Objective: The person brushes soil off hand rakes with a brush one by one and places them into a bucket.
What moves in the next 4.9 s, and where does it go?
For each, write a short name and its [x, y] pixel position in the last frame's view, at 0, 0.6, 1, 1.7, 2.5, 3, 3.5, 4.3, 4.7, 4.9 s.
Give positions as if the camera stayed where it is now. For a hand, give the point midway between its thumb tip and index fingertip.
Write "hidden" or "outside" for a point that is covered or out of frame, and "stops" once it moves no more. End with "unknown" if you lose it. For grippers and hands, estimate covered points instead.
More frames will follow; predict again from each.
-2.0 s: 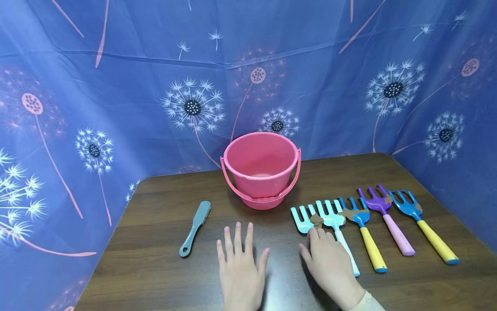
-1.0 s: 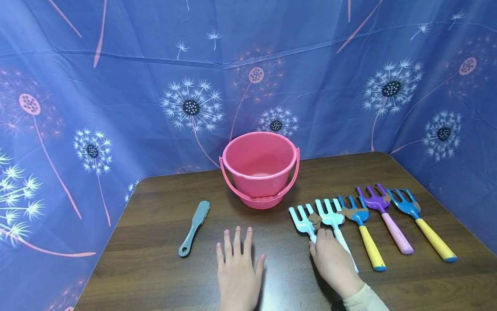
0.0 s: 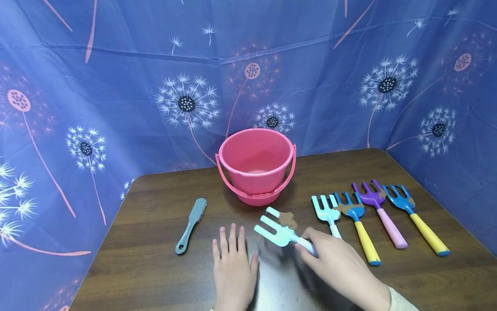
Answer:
light blue hand rake: [296, 239] [277, 224] [274, 224] [275, 218] [270, 207] [272, 196] [274, 190] [279, 187] [277, 185] [277, 183]
gray-blue brush: [191, 225] [191, 225] [195, 216] [196, 213] [205, 184] [232, 175] [236, 176] [242, 180] [232, 173] [231, 173]
left hand: [255, 244] [218, 226] [195, 227] [193, 219] [208, 192] [234, 187] [238, 191] [243, 196] [233, 189] [233, 187]
right hand: [306, 249] [288, 238] [283, 236] [286, 231] [280, 220] [285, 209] [286, 201] [290, 197] stops

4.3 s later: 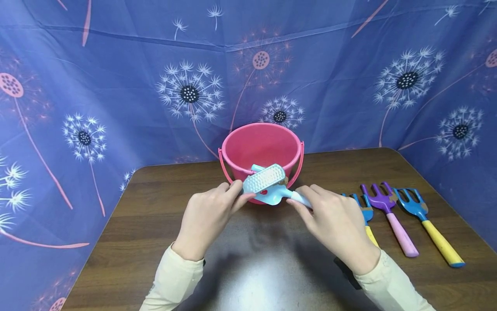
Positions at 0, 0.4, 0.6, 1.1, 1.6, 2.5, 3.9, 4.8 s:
gray-blue brush: [247, 186] [236, 178] [236, 178] [246, 187] [247, 189] [233, 177] [247, 186] [251, 191]
left hand: [247, 198] [236, 191] [236, 189] [245, 199] [245, 202] [232, 189] [246, 200] [248, 203]
right hand: [298, 202] [297, 198] [300, 198] [302, 200] [300, 196] [295, 198] [300, 195] [303, 191]

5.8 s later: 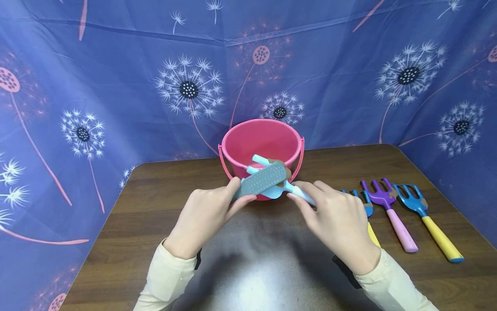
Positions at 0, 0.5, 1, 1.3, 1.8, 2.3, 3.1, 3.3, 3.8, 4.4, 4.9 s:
light blue hand rake: [289, 187] [292, 184] [291, 181] [286, 185] [280, 180] [279, 182] [275, 186] [277, 186] [278, 185] stops
gray-blue brush: [246, 187] [249, 188] [242, 177] [247, 173] [244, 167] [242, 169] [239, 169] [240, 172] [241, 176] [239, 171] [243, 178]
left hand: [245, 199] [246, 201] [242, 187] [244, 182] [241, 174] [248, 172] [253, 167] [255, 171] [255, 175] [254, 168] [257, 178]
right hand: [299, 192] [302, 190] [300, 187] [295, 188] [288, 184] [288, 187] [285, 192] [286, 190] stops

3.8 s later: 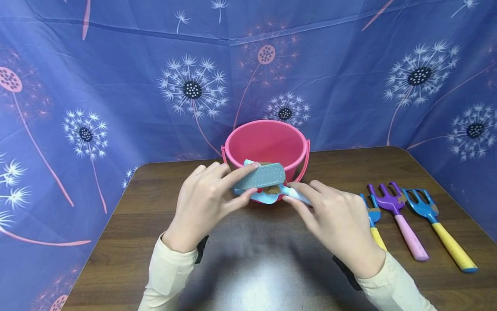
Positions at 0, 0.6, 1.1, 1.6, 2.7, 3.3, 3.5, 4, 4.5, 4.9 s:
light blue hand rake: [283, 190] [286, 189] [287, 189] [288, 186] [291, 188] [288, 187] [289, 188] [291, 187] stops

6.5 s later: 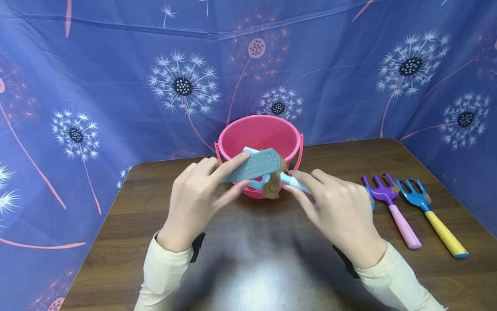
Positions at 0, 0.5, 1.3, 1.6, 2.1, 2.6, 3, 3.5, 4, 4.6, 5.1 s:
light blue hand rake: [285, 178] [292, 181] [288, 177] [292, 179] [295, 179] [290, 176] [292, 178] [292, 172] [295, 170] [289, 176] [296, 168]
gray-blue brush: [240, 171] [251, 179] [249, 171] [251, 178] [253, 182] [245, 173] [250, 180] [245, 178] [247, 178] [243, 176] [244, 180]
left hand: [254, 171] [265, 178] [261, 171] [264, 177] [267, 182] [257, 172] [263, 179] [257, 178] [259, 178] [256, 176] [255, 179]
right hand: [294, 182] [295, 182] [297, 180] [298, 181] [299, 180] [298, 180] [299, 179] [300, 175] [304, 174] [299, 179] [311, 172]

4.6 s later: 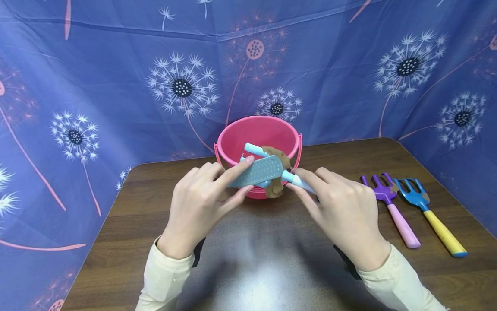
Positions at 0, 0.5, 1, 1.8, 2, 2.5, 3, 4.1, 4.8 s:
light blue hand rake: [287, 176] [294, 169] [297, 174] [292, 166] [295, 165] [296, 162] [299, 161] [301, 161] [304, 159]
gray-blue brush: [242, 176] [243, 181] [240, 175] [243, 171] [247, 174] [253, 181] [255, 181] [248, 173] [256, 189]
left hand: [255, 176] [254, 180] [250, 173] [253, 170] [257, 173] [263, 180] [266, 180] [257, 171] [268, 189]
right hand: [297, 179] [310, 173] [313, 180] [306, 175] [307, 172] [307, 168] [310, 166] [312, 166] [317, 164]

